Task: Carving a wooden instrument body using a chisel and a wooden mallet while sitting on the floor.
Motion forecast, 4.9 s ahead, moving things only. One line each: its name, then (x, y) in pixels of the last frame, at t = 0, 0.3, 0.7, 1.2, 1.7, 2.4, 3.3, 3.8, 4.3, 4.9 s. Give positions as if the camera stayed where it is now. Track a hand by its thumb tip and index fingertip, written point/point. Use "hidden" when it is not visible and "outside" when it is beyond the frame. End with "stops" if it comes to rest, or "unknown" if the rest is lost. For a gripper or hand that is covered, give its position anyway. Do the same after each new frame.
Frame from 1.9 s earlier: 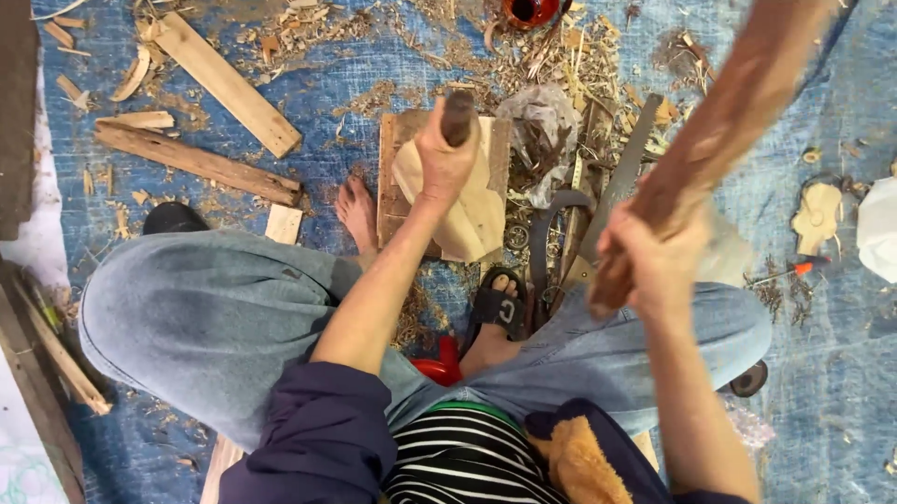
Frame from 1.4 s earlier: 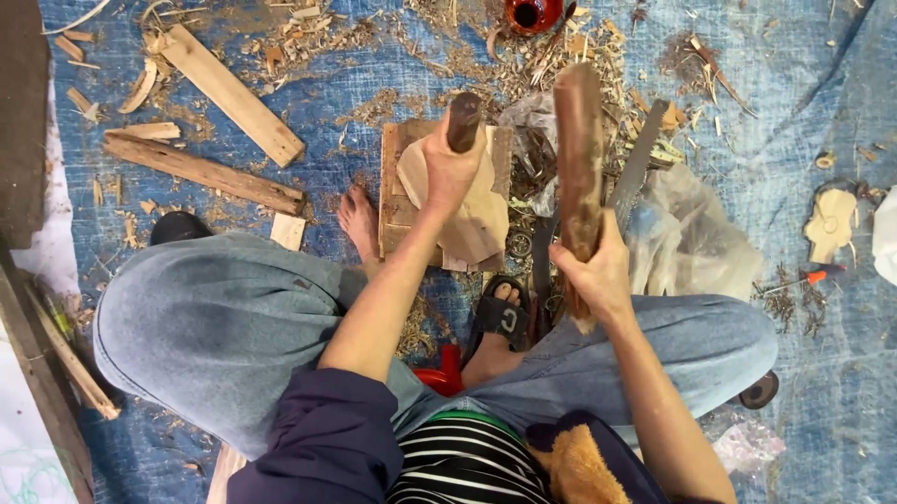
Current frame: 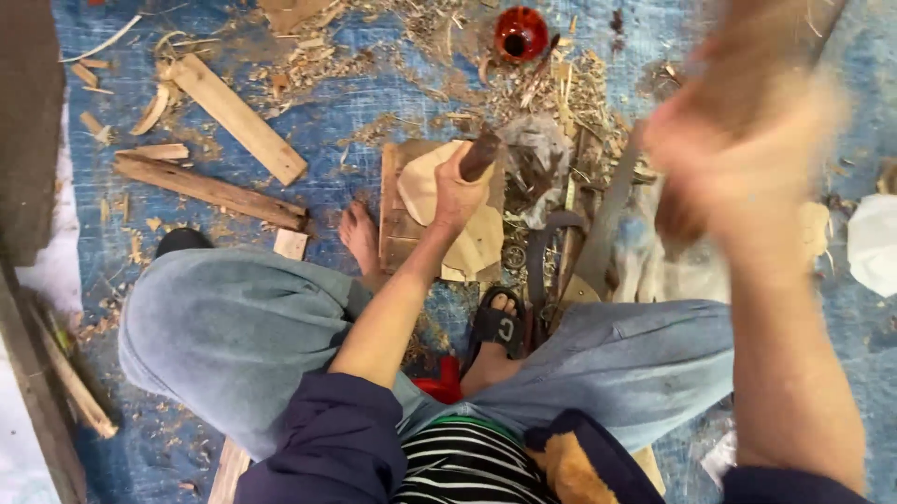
rough wooden club mallet: (736, 91) (500, 137) (639, 155) (524, 217) (517, 218) (517, 219) (533, 224) (562, 225) (671, 235) (678, 245)
wooden-handled chisel: (469, 171) (464, 174) (451, 145) (387, 155) (433, 144) (386, 135) (377, 155) (395, 140) (401, 201) (403, 219)
violin-shaped wooden instrument body: (451, 207) (451, 207) (451, 207) (445, 195) (443, 195) (439, 190) (440, 191) (466, 180) (528, 193) (532, 208)
left hand: (493, 163)/(486, 149) (482, 163)/(483, 140) (482, 137)/(465, 137) (396, 115)/(392, 133) (459, 143)/(438, 104) (418, 120)/(405, 110) (389, 162)/(384, 150) (416, 159)/(414, 146) (445, 204)/(446, 201) (447, 220)/(450, 218)
right hand: (662, 122)/(677, 68) (546, 205)/(558, 170) (574, 206)/(590, 186) (492, 232)/(497, 222) (487, 230)/(484, 222) (489, 230)/(487, 223) (500, 234)/(514, 224) (529, 228)/(534, 223) (628, 246)/(633, 229) (635, 263)/(642, 242)

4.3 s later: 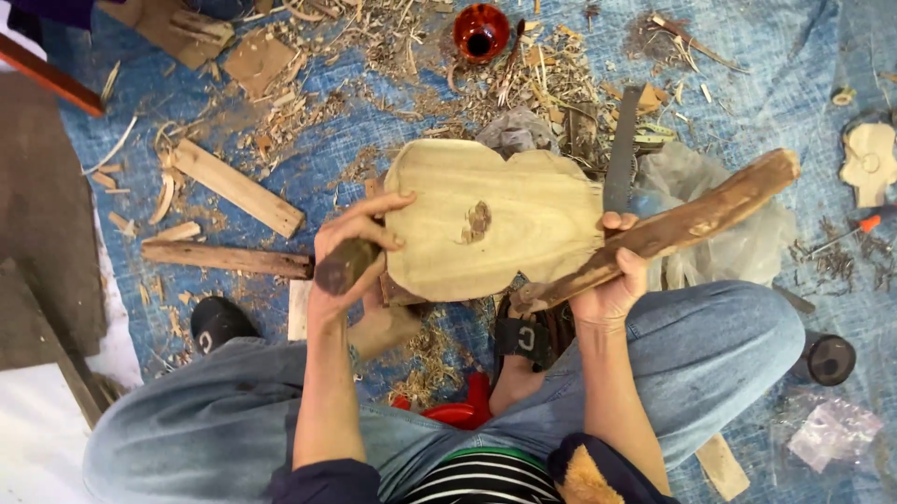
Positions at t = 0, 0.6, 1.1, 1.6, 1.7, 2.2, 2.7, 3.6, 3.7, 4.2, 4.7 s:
rough wooden club mallet: (670, 231) (682, 240) (672, 241) (630, 219) (603, 225) (556, 235) stops
wooden-handled chisel: (353, 260) (353, 281) (349, 276) (365, 195) (370, 190) (389, 203) (363, 195) (372, 199) (371, 197) (379, 193) (407, 180)
violin-shaped wooden instrument body: (491, 220) (498, 235) (493, 232) (472, 204) (468, 209) (459, 219) stops
left hand: (399, 253)/(400, 249) (403, 270)/(403, 269) (401, 268)/(400, 265) (403, 205)/(378, 215) (403, 198)/(386, 203) (416, 208)/(382, 178) (382, 166)/(380, 177) (378, 157)/(367, 172) (379, 157)/(375, 175) (389, 158)/(391, 176) (429, 152)/(425, 167)
right hand: (622, 251)/(628, 229) (634, 267)/(642, 241) (629, 268)/(634, 241) (582, 241)/(589, 229) (564, 238)/(571, 231) (530, 238)/(534, 238) stops

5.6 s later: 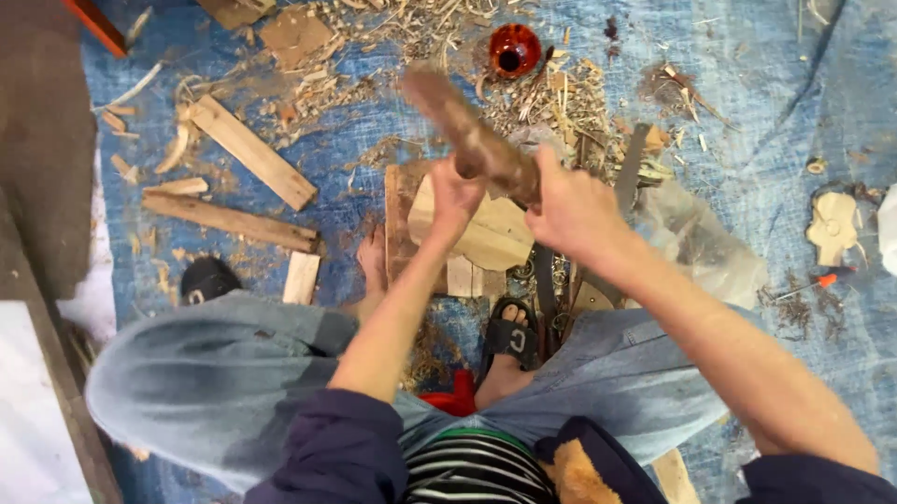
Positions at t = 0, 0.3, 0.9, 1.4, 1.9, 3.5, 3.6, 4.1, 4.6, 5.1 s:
rough wooden club mallet: (484, 147) (728, 85) (536, 136) (590, 139) (665, 116) (599, 153) (488, 154) (586, 205) (554, 210) (749, 109)
wooden-handled chisel: (464, 171) (456, 169) (469, 171) (465, 175) (457, 177) (472, 187) (468, 188) (409, 158) (434, 173) (468, 188)
left hand: (475, 179)/(474, 182) (485, 156)/(477, 149) (491, 160)/(485, 153) (494, 164)/(485, 152) (487, 173)/(476, 168) (494, 182)/(488, 165) (499, 182)/(494, 170) (432, 136)/(427, 146) (458, 167)/(451, 173) (493, 184)/(491, 172)
right hand: (537, 190)/(546, 170) (679, 86)/(662, 48) (633, 157)/(604, 119) (657, 164)/(667, 123) (603, 148)/(647, 128) (626, 223)/(606, 209) (548, 216)/(558, 179) (535, 236)/(561, 218) (519, 243)/(555, 230) (656, 124)/(702, 90)

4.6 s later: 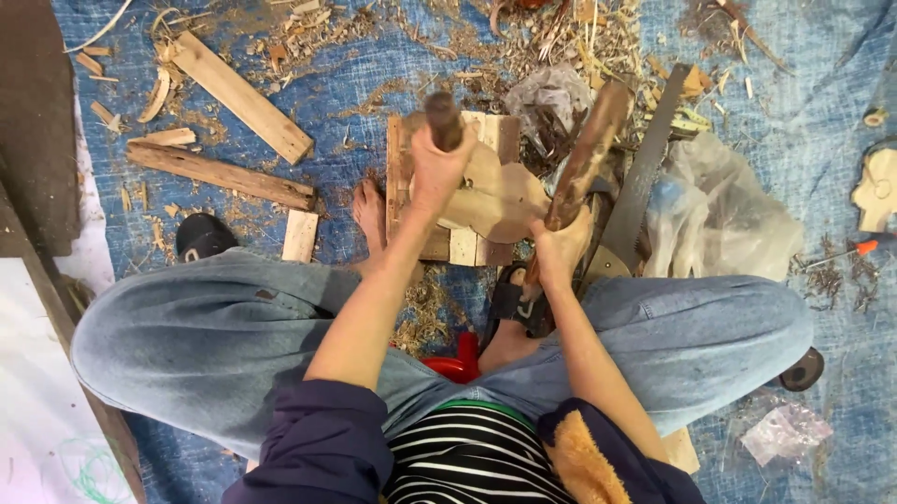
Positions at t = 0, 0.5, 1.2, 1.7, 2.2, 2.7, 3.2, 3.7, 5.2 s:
rough wooden club mallet: (576, 182) (855, 90) (520, 132) (528, 101) (571, 179) (560, 187) (566, 200) (568, 202) (561, 208)
wooden-handled chisel: (446, 137) (483, 156) (488, 157) (488, 150) (450, 134) (373, 154) (346, 144) (426, 196) (417, 126)
left hand: (473, 131)/(464, 138) (511, 154)/(509, 139) (512, 159)/(509, 142) (517, 154)/(508, 138) (478, 129)/(467, 133) (367, 128)/(359, 133) (362, 122)/(355, 132) (436, 194)/(450, 174) (448, 112)/(434, 119)
right hand: (535, 218)/(575, 204) (723, 103)/(794, 61) (566, 194)/(583, 151) (544, 191)/(565, 155) (532, 208)/(560, 203) (525, 209)/(553, 209) (527, 212)/(554, 213) (525, 211)/(552, 210) (526, 222)/(541, 221)

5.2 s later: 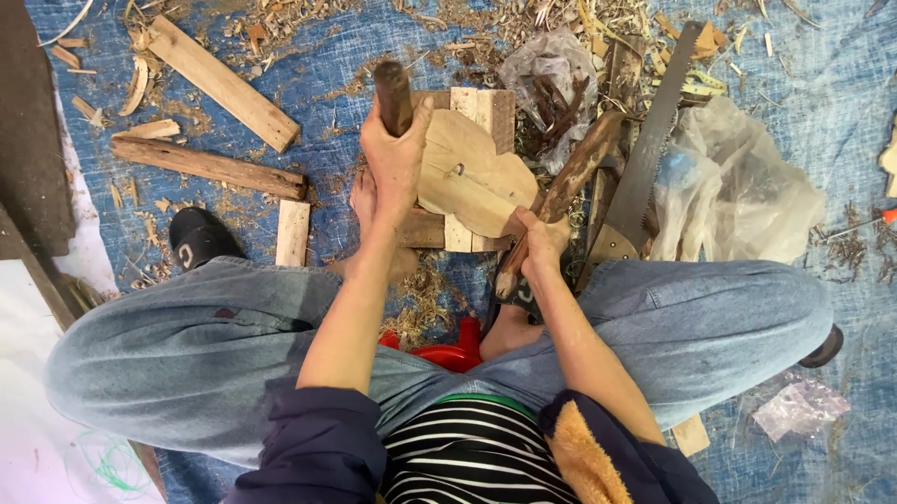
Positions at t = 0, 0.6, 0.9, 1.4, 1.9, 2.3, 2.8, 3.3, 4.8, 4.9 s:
rough wooden club mallet: (561, 196) (555, 199) (564, 188) (492, 89) (500, 111) (525, 118) (586, 170) (571, 185) (571, 201) (570, 204)
wooden-handled chisel: (398, 119) (416, 120) (432, 113) (452, 129) (459, 134) (450, 139) (396, 129) (371, 183) (421, 175) (407, 158)
violin-shaped wooden instrument body: (465, 172) (464, 174) (463, 175) (468, 191) (468, 191) (468, 191) (466, 187) (475, 193) (468, 183) (469, 185)
left hand: (430, 102)/(417, 110) (443, 91)/(435, 104) (461, 92)/(453, 96) (479, 122)/(465, 126) (479, 138)/(466, 134) (477, 133)/(463, 134) (408, 97)/(406, 108) (335, 153)/(344, 165) (443, 173)/(440, 161) (428, 155)/(423, 140)
right hand: (523, 212)/(539, 209) (518, 215)/(534, 212) (523, 214)/(547, 211) (547, 181)/(564, 143) (545, 194)/(563, 152) (561, 175)/(579, 139) (536, 201)/(561, 188) (526, 199)/(556, 191) (533, 205)/(539, 209) (535, 205)/(540, 210)

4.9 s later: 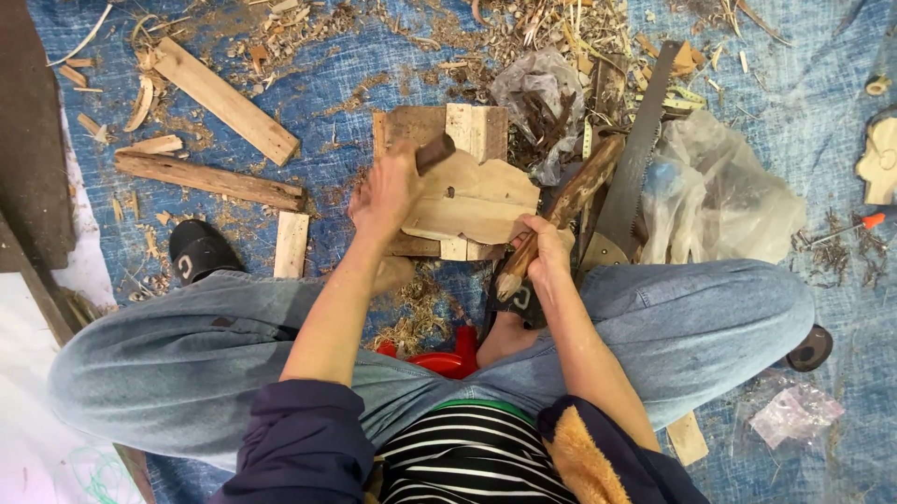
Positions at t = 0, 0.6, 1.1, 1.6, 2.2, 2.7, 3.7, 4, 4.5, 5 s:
wooden-handled chisel: (404, 171) (414, 222) (317, 166) (319, 186) (320, 185) (314, 176) (308, 181) (316, 183) (318, 181) (327, 176)
violin-shaped wooden instrument body: (464, 196) (462, 181) (416, 150) (455, 162) (461, 170) (457, 164) (447, 146) stops
left hand: (424, 167)/(419, 153) (464, 207)/(469, 204) (356, 145)/(333, 150) (393, 179)/(365, 180) (395, 185)/(365, 177) (380, 171)/(356, 166) (379, 174)/(348, 160) (385, 173)/(354, 162) (381, 168)/(355, 163) (388, 158)/(368, 157)
right hand: (529, 214)/(534, 219) (535, 198)/(541, 203) (535, 231)/(565, 226) (577, 190)/(597, 180) (600, 230)/(606, 225) (594, 237)/(614, 207) (519, 266)/(529, 252) (523, 264)/(531, 253) (519, 261)/(525, 252) (530, 246)/(530, 243)

